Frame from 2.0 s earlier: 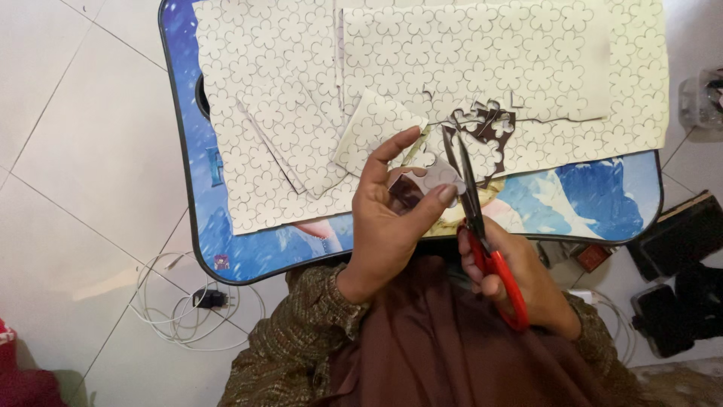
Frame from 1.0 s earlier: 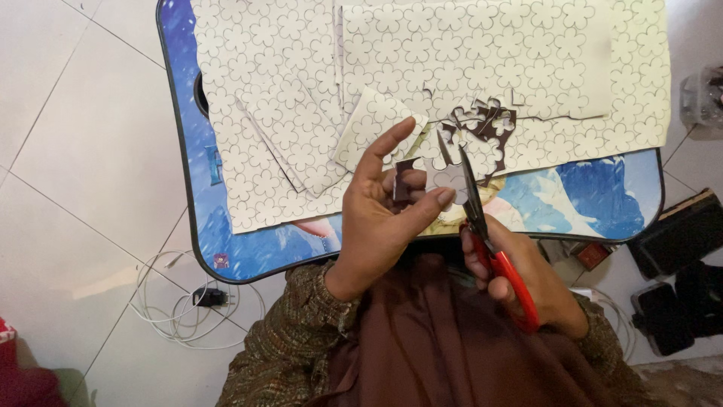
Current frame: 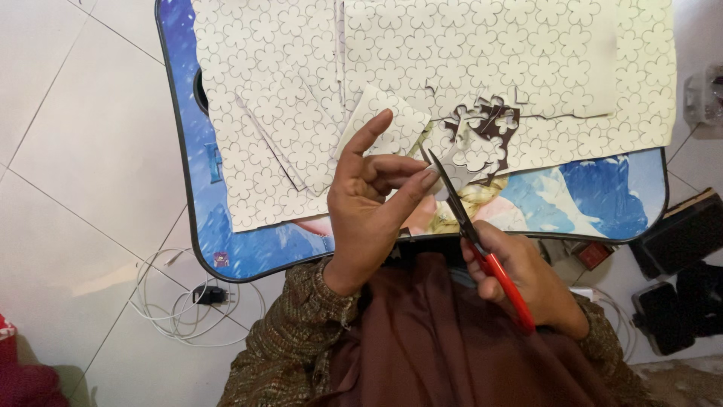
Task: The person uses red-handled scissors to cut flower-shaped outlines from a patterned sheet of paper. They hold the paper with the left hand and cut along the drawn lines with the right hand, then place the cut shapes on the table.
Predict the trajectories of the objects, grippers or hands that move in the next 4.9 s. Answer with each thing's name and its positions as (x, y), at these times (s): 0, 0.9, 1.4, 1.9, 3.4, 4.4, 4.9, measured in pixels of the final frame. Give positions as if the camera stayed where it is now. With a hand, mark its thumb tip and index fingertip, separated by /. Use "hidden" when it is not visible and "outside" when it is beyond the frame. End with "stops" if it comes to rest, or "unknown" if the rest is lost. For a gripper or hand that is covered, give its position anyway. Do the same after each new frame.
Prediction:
red-handled scissors: (472, 235) (485, 229) (484, 219) (481, 219) (485, 221) (479, 227) (478, 223)
small paper flower cutout: (439, 175) (461, 184) (467, 184) (461, 175) (466, 185) (448, 181) (447, 175)
left hand: (426, 177)/(387, 116) (459, 200)/(436, 142) (468, 200)/(448, 161) (462, 193)/(434, 163) (461, 205)/(467, 178) (433, 186)/(406, 125) (446, 187)/(402, 118)
right hand: (488, 285)/(469, 261) (510, 279)/(455, 239) (493, 278)/(453, 215) (496, 272)/(452, 227) (502, 276)/(456, 211) (498, 279)/(465, 249) (491, 274)/(462, 243)

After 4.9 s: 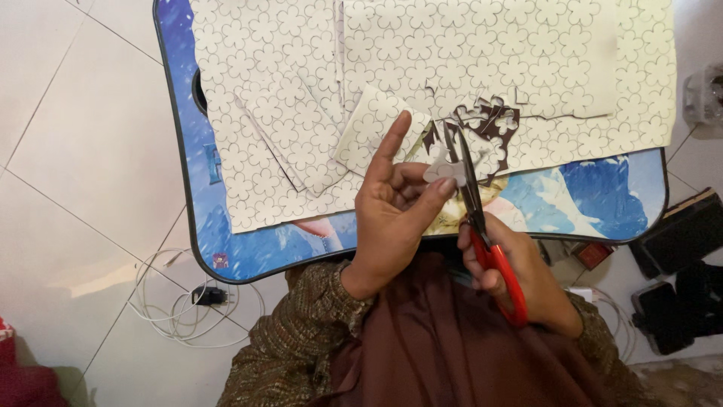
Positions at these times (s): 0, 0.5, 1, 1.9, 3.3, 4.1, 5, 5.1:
small paper flower cutout: (447, 175) (450, 182) (440, 181) (451, 188) (461, 186) (459, 182) (462, 191) (460, 190)
left hand: (446, 188)/(402, 119) (447, 193)/(402, 118) (432, 184)/(381, 113) (443, 190)/(397, 112) (459, 202)/(436, 145) (459, 194)/(432, 153) (456, 195)/(428, 134) (454, 196)/(425, 133)
right hand: (491, 275)/(462, 244) (503, 276)/(460, 242) (495, 280)/(467, 256) (504, 283)/(461, 245) (509, 279)/(447, 225) (483, 277)/(448, 220) (507, 277)/(457, 232) (503, 276)/(457, 234)

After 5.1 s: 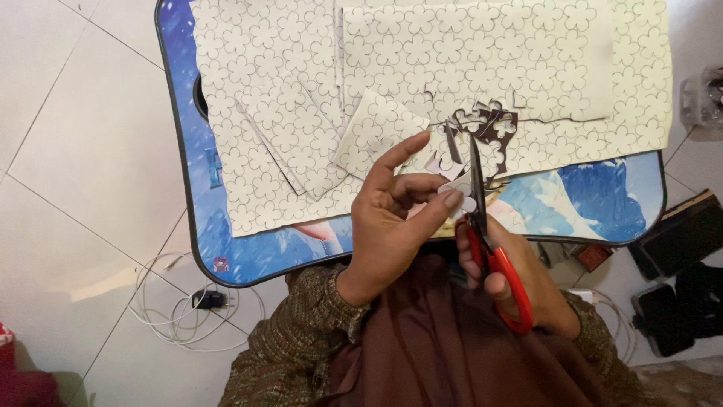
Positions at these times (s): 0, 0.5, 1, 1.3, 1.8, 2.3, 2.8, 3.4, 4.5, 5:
red-handled scissors: (480, 228) (474, 229) (477, 228) (460, 246) (473, 228) (469, 230) (475, 226) (475, 230) stops
small paper flower cutout: (459, 193) (448, 193) (449, 187) (402, 161) (436, 185) (443, 192) (447, 196) (444, 191) (453, 195) (446, 187)
left hand: (453, 199)/(424, 137) (441, 195)/(404, 126) (444, 194)/(395, 124) (405, 165)/(351, 108) (439, 192)/(399, 129) (448, 199)/(417, 138) (450, 200)/(428, 140) (442, 196)/(419, 138) (456, 206)/(433, 143) (444, 199)/(417, 135)
right hand: (502, 279)/(457, 237) (499, 281)/(460, 251) (496, 277)/(450, 238) (475, 293)/(442, 255) (490, 274)/(447, 231) (481, 280)/(447, 222) (492, 275)/(446, 215) (499, 280)/(455, 242) (504, 285)/(457, 223) (501, 286)/(468, 253)

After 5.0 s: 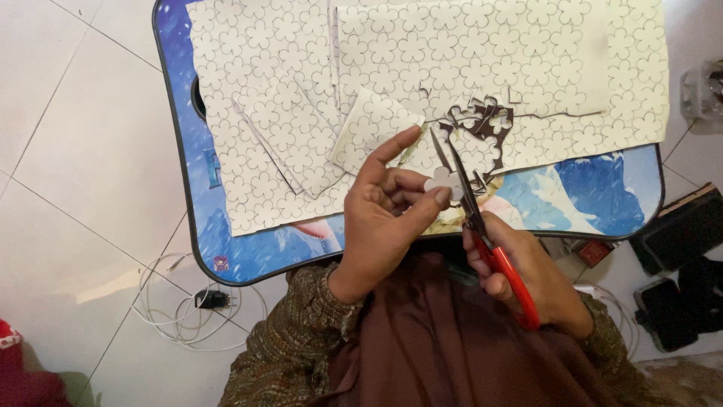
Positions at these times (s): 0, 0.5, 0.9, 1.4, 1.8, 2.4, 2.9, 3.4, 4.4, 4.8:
small paper flower cutout: (444, 184) (441, 184) (441, 182) (451, 191) (464, 194) (458, 193) (464, 203) (458, 202) (437, 196) (425, 188)
left hand: (443, 196)/(415, 132) (431, 188)/(398, 126) (427, 183)/(394, 125) (445, 197)/(423, 146) (460, 205)/(455, 192) (459, 196)/(446, 173) (464, 208)/(460, 186) (455, 205)/(452, 184) (431, 190)/(421, 158) (423, 187)/(410, 152)
right hand: (500, 282)/(468, 250) (490, 287)/(472, 258) (486, 288)/(473, 260) (502, 278)/(450, 240) (504, 280)/(447, 215) (488, 280)/(448, 230) (503, 279)/(456, 212) (505, 279)/(455, 225) (492, 286)/(471, 258) (484, 285)/(474, 262)

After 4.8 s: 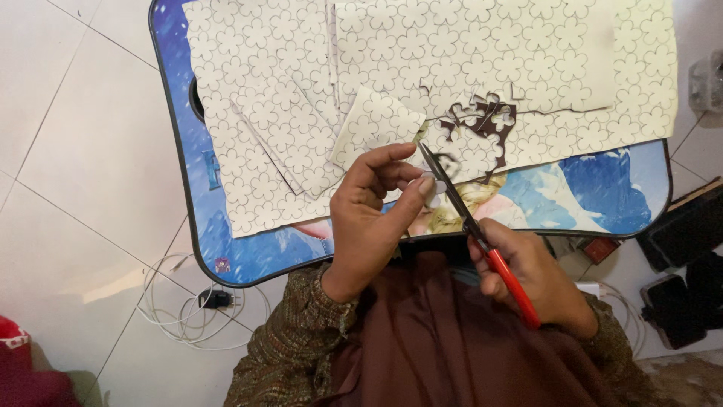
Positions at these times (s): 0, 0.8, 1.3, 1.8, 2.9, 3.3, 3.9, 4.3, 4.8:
red-handled scissors: (476, 233) (501, 206) (487, 193) (495, 234) (480, 238) (476, 232) (487, 237) (486, 236) (480, 222)
small paper flower cutout: (427, 187) (396, 110) hidden hidden hidden hidden hidden hidden hidden
folded square of flower-patterned paper: (376, 132) (379, 140) (379, 128) (393, 120) (447, 148) (447, 142) (494, 184) (496, 184) (457, 168)
left hand: (424, 185)/(411, 150) (368, 142)/(341, 105) (351, 145)/(348, 128) (363, 127)/(331, 95) (424, 176)/(380, 104) (424, 174)/(379, 108) (453, 204)/(421, 123) (453, 201)/(417, 121) (447, 190)/(414, 116)
right hand: (487, 285)/(477, 261) (480, 252)/(507, 220) (466, 231)/(510, 209) (488, 286)/(485, 243) (488, 287)/(478, 261) (466, 272)/(480, 257) (489, 278)/(485, 255) (485, 277)/(486, 259) (473, 260)/(473, 247)

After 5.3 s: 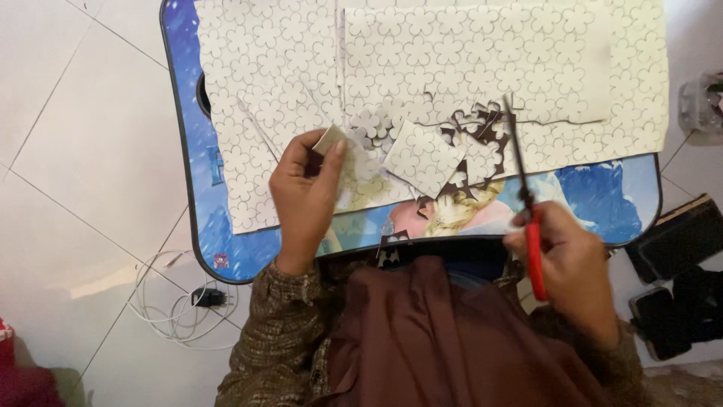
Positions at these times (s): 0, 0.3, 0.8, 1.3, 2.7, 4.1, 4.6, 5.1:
red-handled scissors: (528, 203) (558, 159) (541, 149) (518, 171) (503, 219) (470, 213) (469, 226) (470, 221)
narrow strip of flower-patterned paper: (348, 161) (342, 153) (345, 141) (341, 147) (357, 158) (414, 174) (413, 182) (417, 190)
left hand: (338, 147)/(334, 137) (339, 145)/(330, 144) (350, 139)/(340, 134) (343, 137)/(333, 134) (359, 155)/(350, 146) (419, 181)/(389, 132) (434, 185)/(420, 163) (438, 193)/(428, 171)
right hand: (508, 229)/(517, 224) (538, 180)/(575, 192) (521, 168)/(560, 178) (498, 202)/(543, 187) (520, 220)/(537, 221) (475, 261)/(448, 227) (482, 278)/(440, 221) (480, 279)/(449, 232)

